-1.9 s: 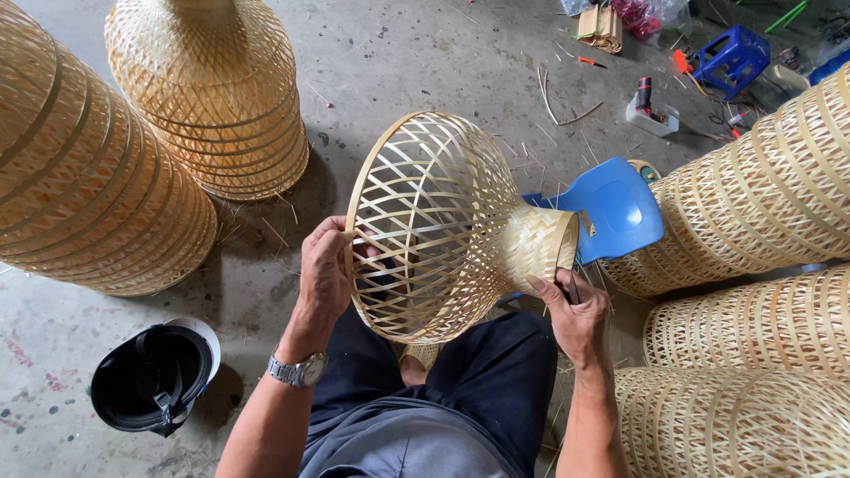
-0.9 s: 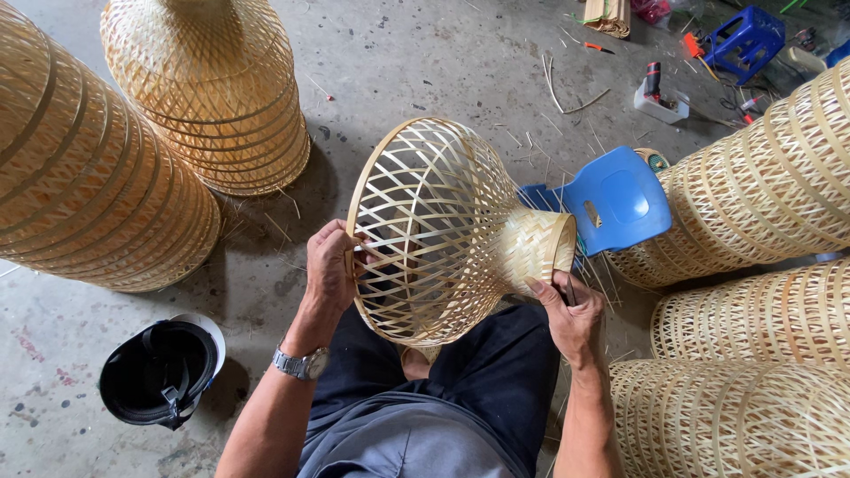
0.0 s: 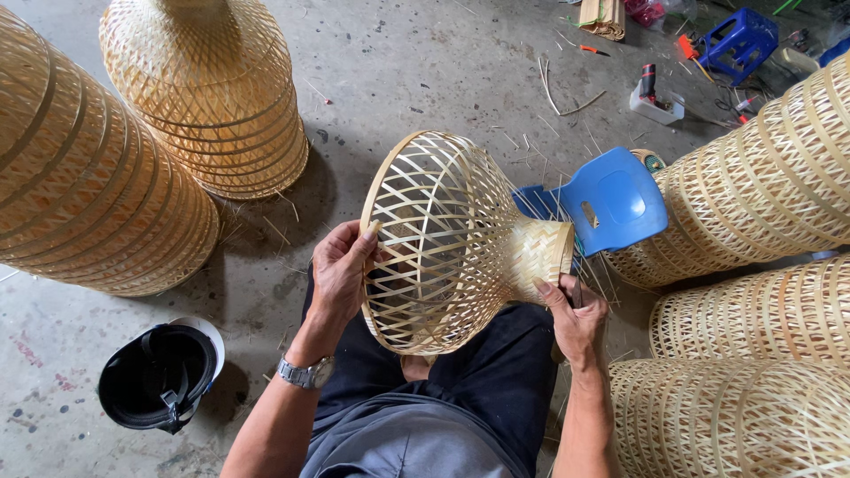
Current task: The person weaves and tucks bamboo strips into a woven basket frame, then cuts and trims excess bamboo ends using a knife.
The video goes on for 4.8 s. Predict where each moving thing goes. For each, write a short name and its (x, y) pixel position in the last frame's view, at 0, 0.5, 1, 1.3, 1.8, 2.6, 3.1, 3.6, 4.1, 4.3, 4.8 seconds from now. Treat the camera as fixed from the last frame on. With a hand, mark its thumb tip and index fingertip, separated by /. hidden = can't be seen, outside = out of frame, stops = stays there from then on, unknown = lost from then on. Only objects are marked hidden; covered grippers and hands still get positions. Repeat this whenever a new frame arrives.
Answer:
funnel-shaped woven bamboo basket: (458, 247) (458, 244) (460, 255) (458, 257) (461, 264) (463, 252) (464, 243) (458, 245) (459, 244) (459, 243) (465, 267)
knife with dark blade and wooden handle: (575, 299) (573, 305) (571, 306) (567, 304) (576, 303) (577, 307) (577, 309) (564, 318) (569, 322) stops
left hand: (370, 228)/(380, 223) (364, 233)/(370, 224) (366, 234)/(374, 227) (366, 233)/(371, 228) (361, 231)/(379, 226) (374, 244)/(388, 235) (377, 249)/(383, 233) (372, 245)/(370, 236) (373, 269)/(373, 236) (371, 264)/(372, 230) (370, 251)/(393, 231)

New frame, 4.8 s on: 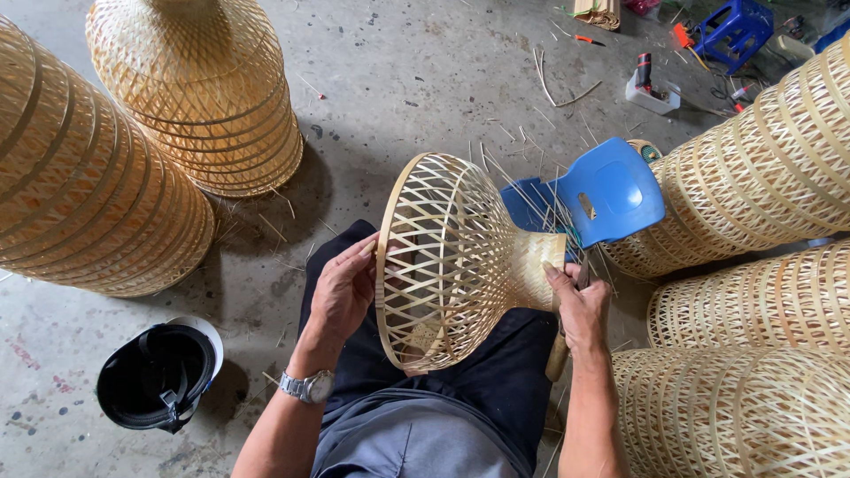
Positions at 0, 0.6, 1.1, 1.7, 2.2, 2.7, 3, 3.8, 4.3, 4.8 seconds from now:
funnel-shaped woven bamboo basket: (462, 263) (462, 250) (461, 253) (460, 245) (454, 251) (463, 249) (473, 241) (474, 237) (476, 235) (475, 246)
knife with dark blade and wooden handle: (570, 313) (565, 315) (565, 315) (563, 314) (557, 315) (575, 290) (582, 281) (566, 318) (565, 322) (563, 330)
left hand: (366, 248)/(389, 229) (373, 249)/(386, 236) (368, 243)/(378, 225) (381, 244)/(378, 226) (367, 235)/(365, 225) (362, 231)/(372, 217) (363, 248)/(385, 245) (375, 241)/(386, 223) (389, 248)/(394, 233) (385, 246)/(399, 237)
right hand: (547, 268)/(548, 268) (548, 269)/(547, 268) (546, 268)/(545, 269) (545, 270)/(541, 274) (535, 265)/(534, 273) (544, 254)/(549, 247) (553, 244)/(556, 241) (564, 265)/(564, 256) (563, 276)/(557, 276) (562, 280)/(562, 270)

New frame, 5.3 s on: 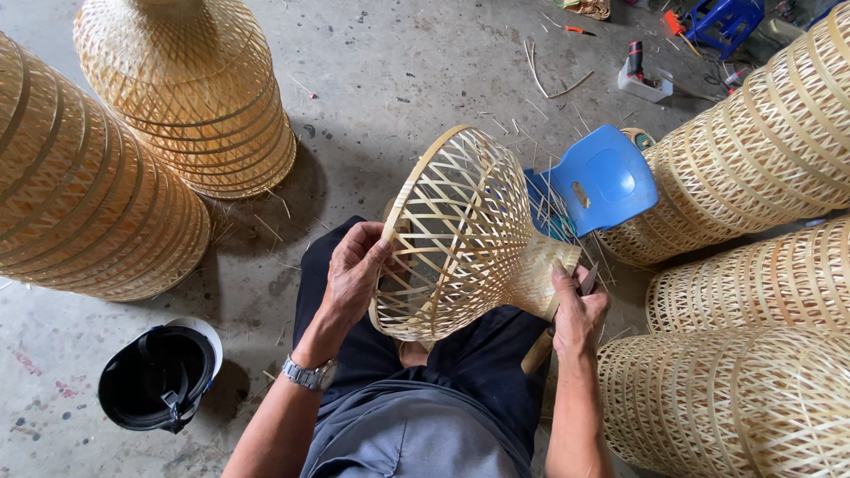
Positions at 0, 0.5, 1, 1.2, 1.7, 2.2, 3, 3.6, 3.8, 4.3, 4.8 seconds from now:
knife with dark blade and wooden handle: (562, 317) (560, 318) (563, 319) (564, 322) (570, 324) (502, 335) (454, 306) (452, 303) stops
left hand: (387, 239)/(394, 236) (382, 242)/(388, 235) (372, 241)/(386, 240) (371, 241)/(386, 240) (380, 256)/(395, 238) (392, 258)/(401, 236) (382, 262)/(393, 240) (379, 260)/(390, 240) (377, 260)/(388, 239) stops
right hand: (557, 268)/(558, 262) (559, 268)/(558, 259) (563, 272)/(561, 263) (566, 274)/(564, 263) (573, 279)/(572, 266) (463, 306)/(470, 292) (418, 283)/(421, 276) (418, 279)/(419, 277) (418, 280)/(419, 278) (414, 279)/(415, 279) (411, 279)/(411, 279)

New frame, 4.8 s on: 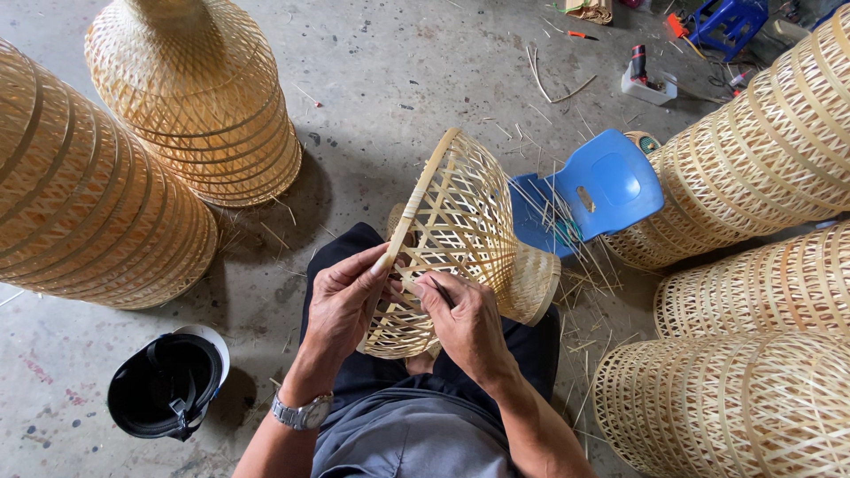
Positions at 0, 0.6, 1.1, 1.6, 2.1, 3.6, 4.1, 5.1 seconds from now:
funnel-shaped woven bamboo basket: (460, 242) (458, 242) (456, 241) (454, 242) (458, 247) (444, 241) (438, 239) (434, 236)
knife with dark blade and wooden handle: (453, 307) (450, 305) (446, 308) (443, 309) (435, 309) (423, 304) stops
left hand: (377, 267)/(390, 247) (376, 266)/(390, 248) (375, 265)/(390, 247) (383, 276)/(389, 248) (378, 275)/(379, 253) (351, 269)/(361, 252) (348, 269)/(359, 253) (342, 271)/(353, 254)
right hand: (415, 285)/(416, 285) (417, 280)/(418, 278) (414, 278)/(416, 274) (411, 280)/(414, 276) (403, 283)/(404, 282) (385, 275)/(391, 274) (382, 272)/(387, 269) (376, 274)/(382, 274)

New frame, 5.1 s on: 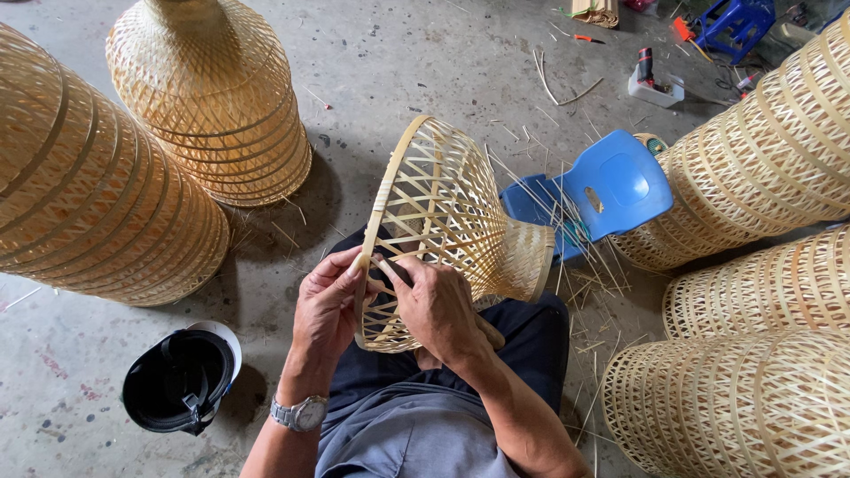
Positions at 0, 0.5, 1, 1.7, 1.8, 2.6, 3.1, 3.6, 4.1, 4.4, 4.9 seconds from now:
funnel-shaped woven bamboo basket: (444, 232) (441, 232) (441, 232) (438, 232) (438, 232) (453, 247) (451, 256) (463, 293) (454, 299) (455, 297) (454, 291)
knife with dark blade and wooden handle: (429, 295) (427, 296) (426, 296) (423, 296) (424, 297) (517, 371) (553, 364) (525, 265) (504, 254) (506, 256) (496, 263)
left hand: (353, 266)/(363, 250) (350, 266)/(361, 251) (349, 265)/(360, 250) (347, 267)/(358, 250) (347, 267)/(358, 250) (363, 254)/(374, 237) (365, 264)/(371, 238) (372, 232)/(383, 210) (380, 235)/(390, 220) stops
right hand: (387, 269)/(392, 270) (382, 269)/(389, 271) (381, 269)/(389, 275) (379, 272)/(385, 274) (379, 271)/(385, 272) (533, 313)/(500, 318) (554, 355)/(526, 325) (534, 276)/(499, 250) (510, 257)/(463, 237) (506, 261)/(465, 236) (499, 270)/(461, 239)

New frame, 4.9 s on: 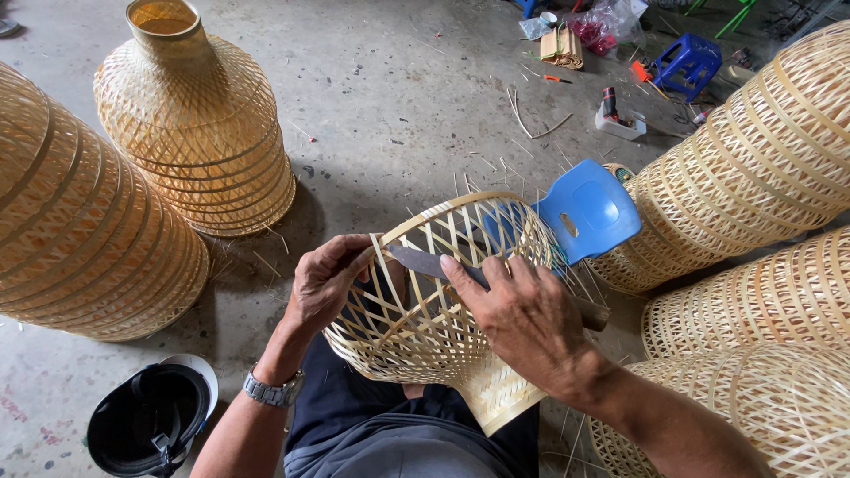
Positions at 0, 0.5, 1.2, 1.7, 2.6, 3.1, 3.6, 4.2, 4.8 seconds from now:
funnel-shaped woven bamboo basket: (444, 309) (436, 293) (408, 162) (436, 172) (443, 166) (444, 166) (455, 166) (459, 171) (449, 184)
knife with dark blade and wooden handle: (483, 280) (473, 270) (412, 314) (396, 311) (386, 313) (388, 314) (387, 313) (389, 316) (388, 327)
left hand: (371, 256)/(379, 241) (363, 252)/(369, 235) (341, 234)/(349, 216) (333, 244)/(340, 221) (328, 249)/(331, 221) (328, 249)/(331, 222) (326, 248)/(318, 210) (331, 254)/(327, 220) (330, 253)/(327, 219)
right hand: (486, 287)/(450, 258) (470, 271)/(436, 247) (414, 321)/(410, 338) (397, 310)/(384, 326) (383, 326)/(375, 326) (385, 322)/(376, 323) (385, 324)/(378, 323) (388, 323)/(389, 326) (385, 319)/(372, 340)

